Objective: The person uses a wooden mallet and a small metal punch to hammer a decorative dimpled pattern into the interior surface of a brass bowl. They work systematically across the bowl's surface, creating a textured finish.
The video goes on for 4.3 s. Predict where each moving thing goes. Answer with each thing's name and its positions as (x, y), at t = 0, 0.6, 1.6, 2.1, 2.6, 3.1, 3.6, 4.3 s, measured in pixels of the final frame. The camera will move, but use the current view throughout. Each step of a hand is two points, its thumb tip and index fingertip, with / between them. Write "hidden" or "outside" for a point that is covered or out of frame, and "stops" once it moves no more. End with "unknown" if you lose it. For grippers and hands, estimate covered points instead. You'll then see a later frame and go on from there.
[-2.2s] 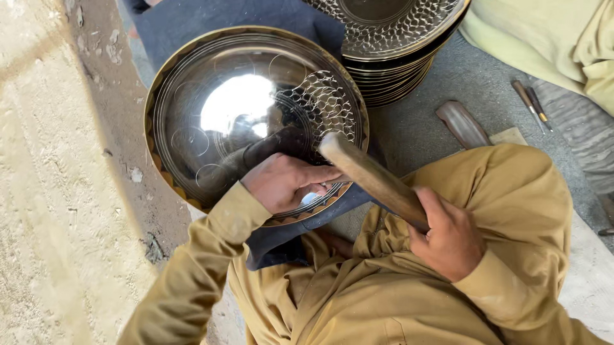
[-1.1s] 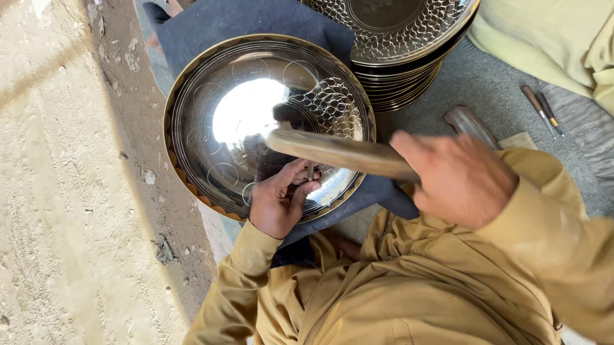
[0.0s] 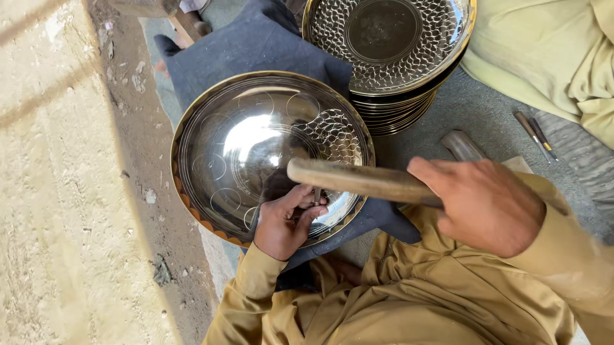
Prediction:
wooden mallet stick: (374, 182) (406, 231) (344, 143) (389, 177) (400, 229) (426, 199) (379, 183) (380, 153)
small metal punch: (318, 195) (351, 222) (312, 192) (329, 193) (344, 223) (340, 210) (320, 199) (202, 236)
left hand: (319, 211)/(314, 179) (330, 227)/(353, 217) (319, 216)/(306, 186) (325, 213)/(330, 182) (329, 233)/(353, 220) (324, 230)/(346, 204) (318, 219)/(319, 190) (230, 248)/(202, 229)
right hand: (437, 206)/(419, 174) (410, 246)/(420, 224) (409, 166)/(379, 126) (431, 212)/(427, 176) (418, 249)/(424, 227) (423, 232)/(443, 217) (410, 218)/(417, 183) (393, 202)/(404, 171)

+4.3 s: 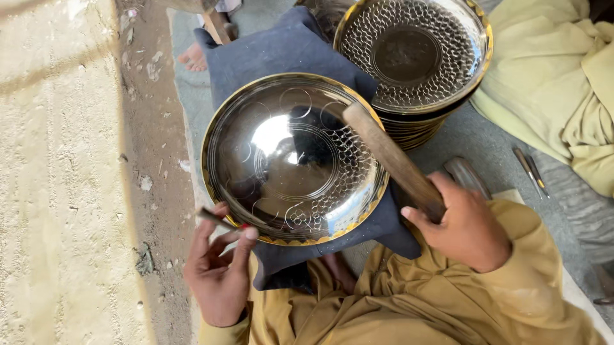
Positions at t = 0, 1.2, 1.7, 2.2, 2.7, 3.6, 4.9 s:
wooden mallet stick: (398, 166) (402, 118) (442, 164) (390, 159) (425, 177) (407, 181) (434, 219)
small metal punch: (223, 221) (304, 181) (346, 174) (334, 172) (351, 180) (350, 178) (364, 197)
left hand: (248, 237)/(223, 215) (315, 200)/(308, 170) (339, 189)/(347, 162) (331, 186)/(334, 159) (336, 192)/(353, 168) (336, 190)/(351, 165) (339, 199)/(371, 191)
right hand: (406, 211)/(418, 184) (393, 167)/(414, 138) (459, 203)/(479, 169) (445, 201)/(442, 163) (440, 222)/(449, 189) (443, 218)/(443, 190) (413, 234)/(434, 228)

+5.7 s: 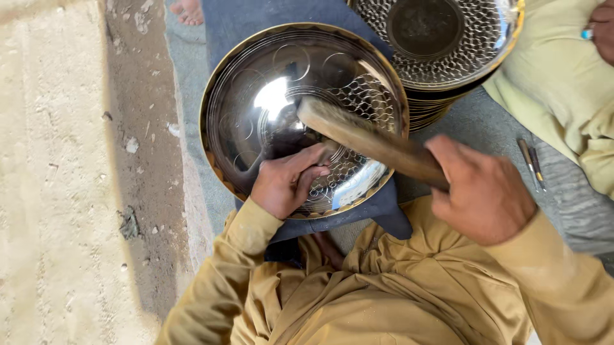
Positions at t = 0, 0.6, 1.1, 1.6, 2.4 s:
wooden mallet stick: (382, 146) (393, 145) (411, 191) (400, 140) (362, 153)
small metal punch: (325, 155) (332, 157) (346, 160) (327, 155) (299, 169)
left hand: (318, 170)/(324, 142) (323, 173)/(332, 147) (332, 180)/(354, 157) (319, 172)/(327, 145) (310, 174)/(301, 157)
right hand: (436, 186)/(432, 149) (424, 192)/(430, 159) (410, 230)/(426, 212) (426, 186)/(435, 154) (421, 178)/(407, 141)

